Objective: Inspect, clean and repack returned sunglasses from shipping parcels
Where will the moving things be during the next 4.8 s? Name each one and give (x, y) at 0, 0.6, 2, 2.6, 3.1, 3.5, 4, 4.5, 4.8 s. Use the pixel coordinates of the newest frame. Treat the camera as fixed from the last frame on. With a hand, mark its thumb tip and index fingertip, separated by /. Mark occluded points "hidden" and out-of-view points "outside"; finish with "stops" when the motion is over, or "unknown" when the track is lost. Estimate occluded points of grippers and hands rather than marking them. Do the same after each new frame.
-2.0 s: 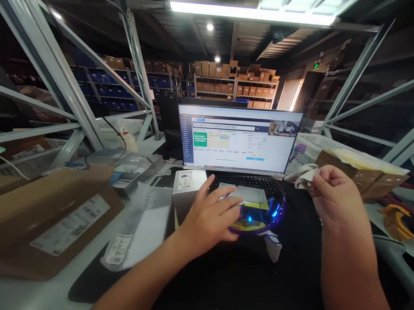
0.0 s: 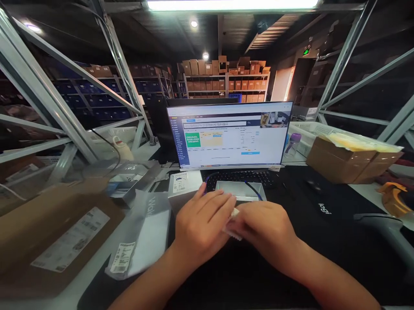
purple mirrored sunglasses: (249, 196) (243, 209) (222, 191) (234, 197) (234, 197) (220, 191) (235, 194) (242, 202) (242, 207)
white cleaning wipe: (233, 222) (267, 208) (223, 213) (244, 192) (247, 187) (290, 159) (292, 182) (293, 200) (293, 200)
left hand: (227, 215)/(236, 201) (222, 210)/(230, 195) (230, 208)/(213, 182) (223, 210)/(227, 189) (225, 209)/(230, 188) (210, 204)/(212, 182) (218, 202)/(221, 180) (226, 203)/(228, 183) (226, 204)/(233, 187)
right hand: (232, 224)/(243, 234) (264, 204)/(276, 201) (232, 211)/(234, 217) (250, 189)/(262, 200) (251, 185)/(264, 193) (292, 158)/(305, 169) (273, 185)/(266, 163) (260, 196)/(253, 192) (266, 204)/(254, 196)

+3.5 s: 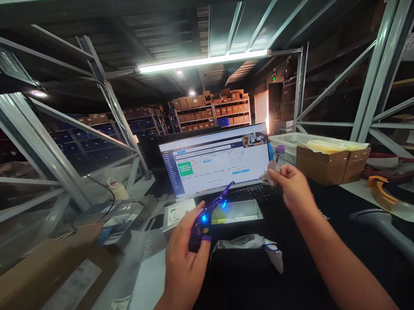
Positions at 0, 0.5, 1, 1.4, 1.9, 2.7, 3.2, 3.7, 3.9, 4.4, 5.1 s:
purple mirrored sunglasses: (210, 215) (224, 216) (232, 222) (233, 227) (283, 146) (260, 156) (261, 158) (256, 159) (256, 160) (253, 162) (240, 188)
white cleaning wipe: (270, 173) (282, 193) (293, 211) stops
small translucent temple sleeve: hidden hidden hidden hidden (237, 239) (217, 212) (212, 219) (204, 220) (201, 228) (198, 230) (209, 221)
left hand: (202, 230)/(201, 208) (210, 227)/(210, 205) (219, 227)/(218, 206) (219, 228)/(222, 209) (240, 237)/(236, 227) (223, 212)/(223, 215) (215, 209)/(218, 208) (205, 202)/(210, 201) (202, 201)/(208, 202) (198, 201)/(205, 206) (203, 208)/(209, 202)
right hand: (268, 173)/(283, 180) (258, 200)/(248, 181) (246, 214)/(241, 211) (254, 221)/(241, 214) (292, 163)/(292, 168) (264, 171)/(268, 177) (266, 174)/(271, 180) (261, 180)/(266, 184) (261, 181)/(266, 185) (256, 184)/(262, 188) (257, 191)/(262, 196)

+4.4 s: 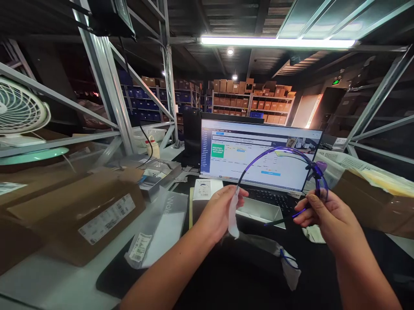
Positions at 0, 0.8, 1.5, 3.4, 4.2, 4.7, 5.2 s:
purple mirrored sunglasses: (308, 169) (279, 190) (279, 202) (353, 286) (306, 308) (290, 299) (284, 298)
small translucent temple sleeve: (233, 213) (246, 209) (263, 209) hidden hidden hidden hidden
gray drawstring pouch: (270, 249) (270, 249) (270, 249) (264, 240) (263, 230) (260, 237) (258, 235)
left hand: (240, 186)/(243, 193) (244, 195)/(248, 191) (259, 212)/(256, 204) (247, 227)/(248, 230) (263, 262)/(266, 274) (262, 284)/(263, 299) (257, 260)/(254, 256)
right hand: (306, 193)/(306, 199) (305, 201)/(303, 208) (306, 206)/(300, 203) outside outside outside outside

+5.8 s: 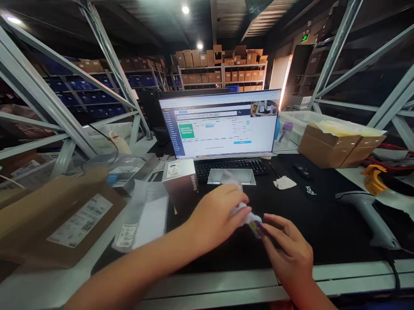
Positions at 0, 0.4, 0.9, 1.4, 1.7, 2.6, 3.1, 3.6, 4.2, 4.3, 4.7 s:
gray drawstring pouch: (233, 185) (234, 200) (234, 197) (227, 201) (221, 205) (213, 194) (235, 210) (233, 213) (228, 208) (228, 211) (227, 218)
left hand: (247, 212)/(244, 213) (241, 230)/(229, 224) (231, 221)/(235, 223) (240, 238)/(245, 244) (214, 212)/(211, 203) (211, 218)/(215, 221) (207, 234)/(202, 241) (238, 249)/(225, 234) (224, 222)/(219, 235) (228, 230)/(223, 243) (231, 254)/(226, 270)
right hand: (266, 230)/(259, 226) (260, 232)/(260, 229) (263, 229)/(263, 230) (247, 218)/(241, 221) (242, 216)/(233, 220) (233, 199)/(222, 198) (260, 202)/(254, 190) (244, 204)/(239, 197) (234, 216)/(228, 207) (230, 224)/(228, 214) (234, 245)/(234, 223)

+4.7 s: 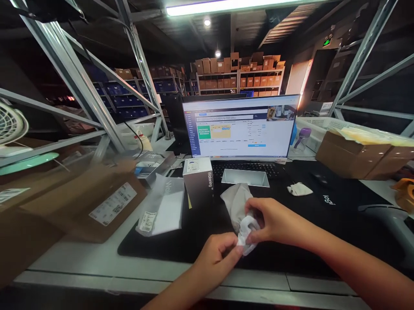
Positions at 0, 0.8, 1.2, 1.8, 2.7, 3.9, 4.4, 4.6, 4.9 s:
gray drawstring pouch: (241, 214) (247, 212) (253, 216) (259, 211) hidden (240, 220) (244, 214) stops
black zippered glasses case: (226, 214) (226, 214) (226, 214) (226, 214) (256, 212) (237, 231) (244, 224) (246, 224) (249, 224)
left hand: (245, 246)/(239, 262) (254, 241)/(254, 243) (236, 248)/(235, 249) (242, 236)/(238, 240) (258, 190)/(261, 194) (238, 240)/(232, 223) (236, 239)/(228, 219) (237, 233)/(229, 198) (235, 233)/(233, 209)
right hand: (247, 240)/(248, 220) (269, 238)/(261, 233) (278, 220)/(285, 212) (327, 205)/(325, 205) (275, 197)/(261, 179) (251, 230)/(233, 212) (267, 238)/(262, 220) (261, 248)/(257, 221) (282, 235)/(276, 216)

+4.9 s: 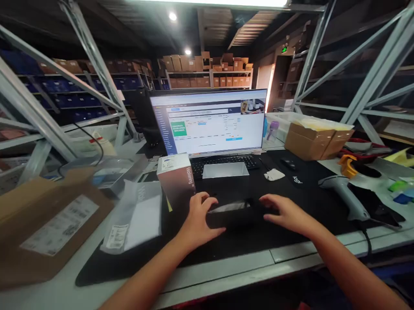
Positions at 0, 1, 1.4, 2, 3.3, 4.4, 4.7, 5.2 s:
gray drawstring pouch: (229, 207) (238, 222) (233, 214) hidden hidden hidden hidden hidden
black zippered glasses case: (233, 214) (246, 225) (245, 223) (230, 227) (264, 245) (277, 250) (249, 267) (251, 269)
left hand: (220, 226)/(216, 202) (227, 239)/(243, 202) (234, 239)/(242, 202) (236, 230)/(222, 199) (254, 251)/(233, 202) (256, 261)/(228, 209) (245, 273)/(217, 223) (246, 277)/(220, 225)
right hand: (263, 218)/(257, 201) (256, 231)/(255, 221) (265, 228)/(267, 234) (234, 202)/(238, 212) (283, 196)/(282, 210) (307, 205)/(297, 218) (274, 288)/(270, 292) (271, 261)/(272, 278)

